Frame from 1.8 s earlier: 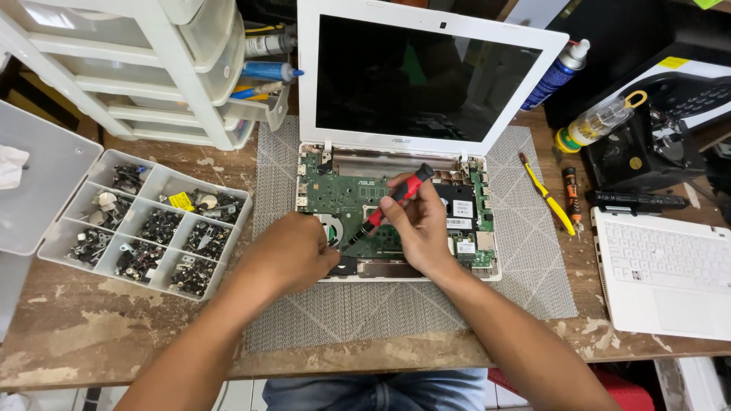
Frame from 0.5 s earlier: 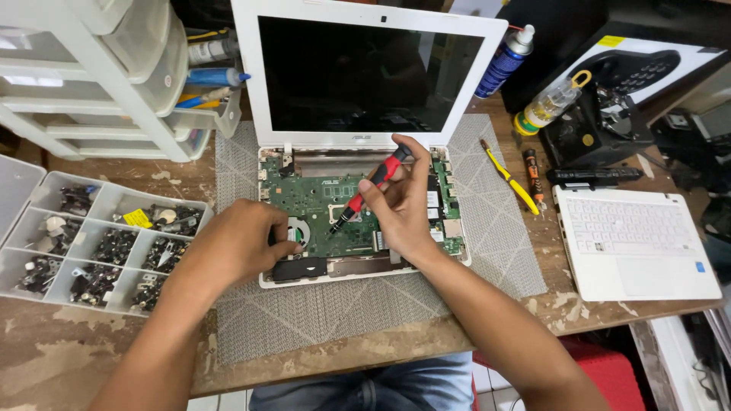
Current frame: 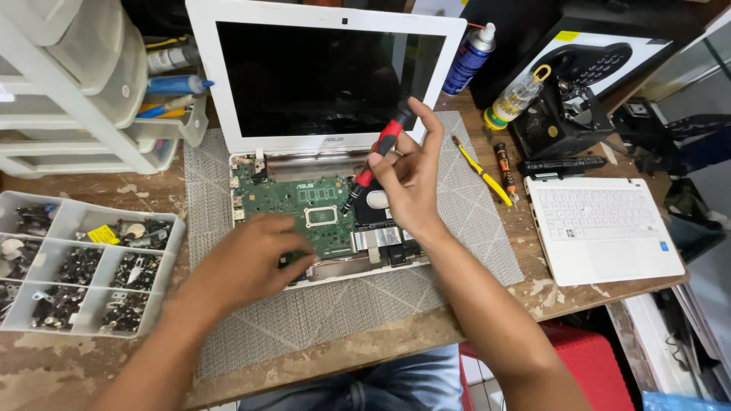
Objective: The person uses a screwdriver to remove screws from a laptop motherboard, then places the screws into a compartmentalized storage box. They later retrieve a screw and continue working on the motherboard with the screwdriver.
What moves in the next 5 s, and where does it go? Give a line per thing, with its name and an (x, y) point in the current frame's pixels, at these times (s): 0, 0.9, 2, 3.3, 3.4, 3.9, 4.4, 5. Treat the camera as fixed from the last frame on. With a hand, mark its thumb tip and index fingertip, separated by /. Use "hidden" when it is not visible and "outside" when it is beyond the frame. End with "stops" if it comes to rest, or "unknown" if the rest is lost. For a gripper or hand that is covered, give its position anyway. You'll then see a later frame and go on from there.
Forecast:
red and black precision screwdriver: (380, 152) (413, 168) (467, 157) (464, 155) (464, 156) (462, 156) (462, 157) (467, 154)
left hand: (307, 263)/(308, 259) (341, 259)/(333, 251) (420, 218)/(421, 192) stops
right hand: (376, 156)/(415, 106) (401, 180)/(434, 124) (456, 163)/(488, 128) (450, 166)/(479, 132) (449, 167)/(479, 132) (448, 166)/(475, 131) (448, 167)/(474, 132) (449, 164)/(481, 132)

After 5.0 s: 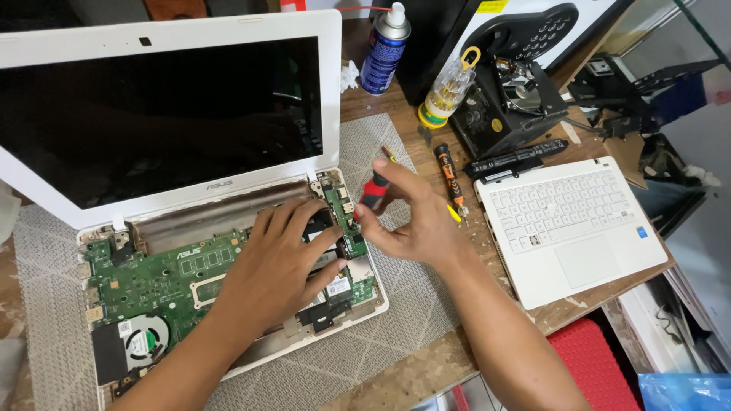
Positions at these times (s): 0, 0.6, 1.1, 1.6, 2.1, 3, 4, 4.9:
left hand: (343, 265)/(335, 232) (345, 263)/(335, 228) (310, 252)/(333, 234) (324, 255)/(337, 234) (328, 262)/(346, 237) (358, 284)/(351, 258) (367, 281)/(353, 258) (364, 279)/(349, 258)
right hand: (358, 205)/(378, 170) (359, 206)/(378, 164) (357, 206)/(378, 164) (360, 201)/(383, 159) (364, 199)/(386, 158) (374, 205)/(380, 167) (368, 205)/(368, 169) (365, 205)/(366, 167)

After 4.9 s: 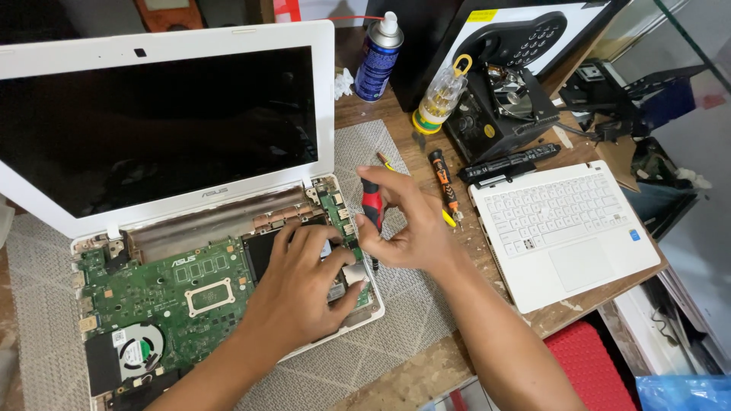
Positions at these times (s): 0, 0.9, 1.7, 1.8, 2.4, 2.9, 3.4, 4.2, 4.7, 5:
red and black precision screwdriver: (372, 208) (373, 207) (378, 194) (379, 194) (373, 190) (375, 190) (374, 191) stops
left hand: (360, 285)/(345, 264) (358, 286)/(348, 262) (335, 268)/(318, 220) (342, 271)/(320, 219) (347, 268)/(325, 228) (321, 279)/(329, 243) (325, 277)/(329, 247) (325, 278)/(329, 248) (325, 277)/(331, 241) (325, 274)/(329, 240)
right hand: (361, 212)/(361, 174) (360, 213)/(366, 174) (367, 198)/(388, 152) (366, 199)/(387, 154) (364, 194)/(389, 149) (361, 192)/(388, 144) (363, 196)/(387, 151) (356, 196)/(381, 150) stops

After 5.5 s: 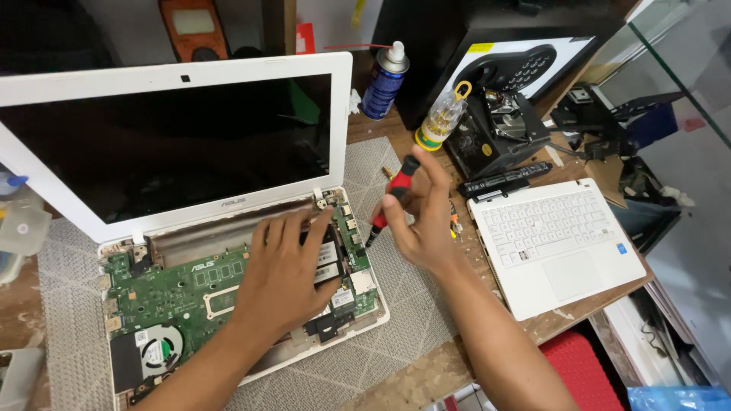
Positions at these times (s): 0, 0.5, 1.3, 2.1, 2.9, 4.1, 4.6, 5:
red and black precision screwdriver: (393, 196) (372, 201) (366, 206) stops
white ASUS laptop with exposed motherboard: (234, 218) (234, 218) (243, 241) stops
left hand: (338, 278)/(331, 210) (345, 275)/(301, 217) (357, 293)/(317, 240) (358, 296)/(317, 242) (356, 294)/(330, 240) (355, 293)/(336, 252) (352, 293)/(336, 250) (352, 291)/(332, 244)
right hand: (392, 197)/(420, 149) (365, 206)/(368, 149) (354, 197)/(342, 179) (351, 193)/(338, 187) (352, 193)/(343, 195) (358, 208)/(354, 198) (355, 210)/(355, 200) (352, 229)/(359, 223)

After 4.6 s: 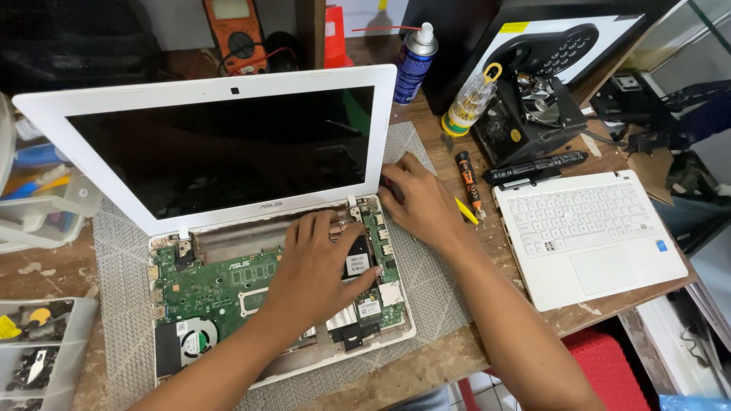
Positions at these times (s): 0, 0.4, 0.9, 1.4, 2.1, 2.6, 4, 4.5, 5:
left hand: (373, 271)/(359, 228) (372, 269)/(356, 223) (374, 269)/(355, 219) (375, 269)/(347, 210) (378, 264)/(348, 222) (376, 266)/(348, 215) (359, 257)/(357, 224) (365, 290)/(357, 228) (362, 278)/(350, 221)
right hand: (379, 191)/(380, 181) (375, 209)/(382, 203) (371, 228)/(373, 218) (370, 226)/(366, 221) (364, 222)/(366, 219) (374, 212)/(373, 211) (381, 203)/(384, 204) (377, 208)/(385, 208) (382, 224)/(372, 200)

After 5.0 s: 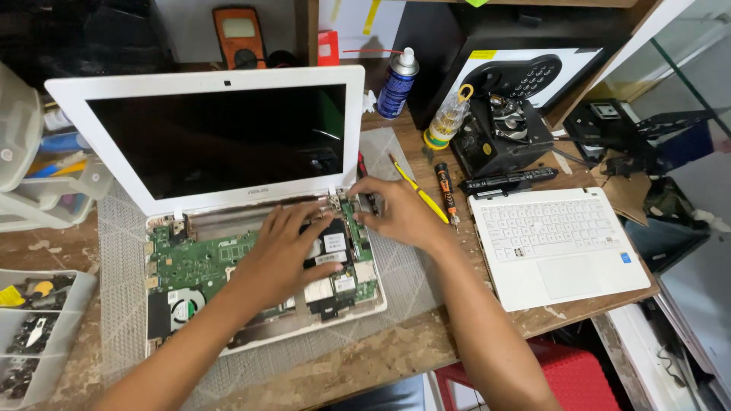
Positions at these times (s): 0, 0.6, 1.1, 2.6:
left hand: (339, 271)/(332, 219) (339, 254)/(331, 203) (347, 283)/(338, 202) (348, 275)/(333, 203)
right hand: (359, 222)/(352, 200) (365, 200)/(352, 184) (368, 202)/(382, 178) (366, 197)/(369, 173)

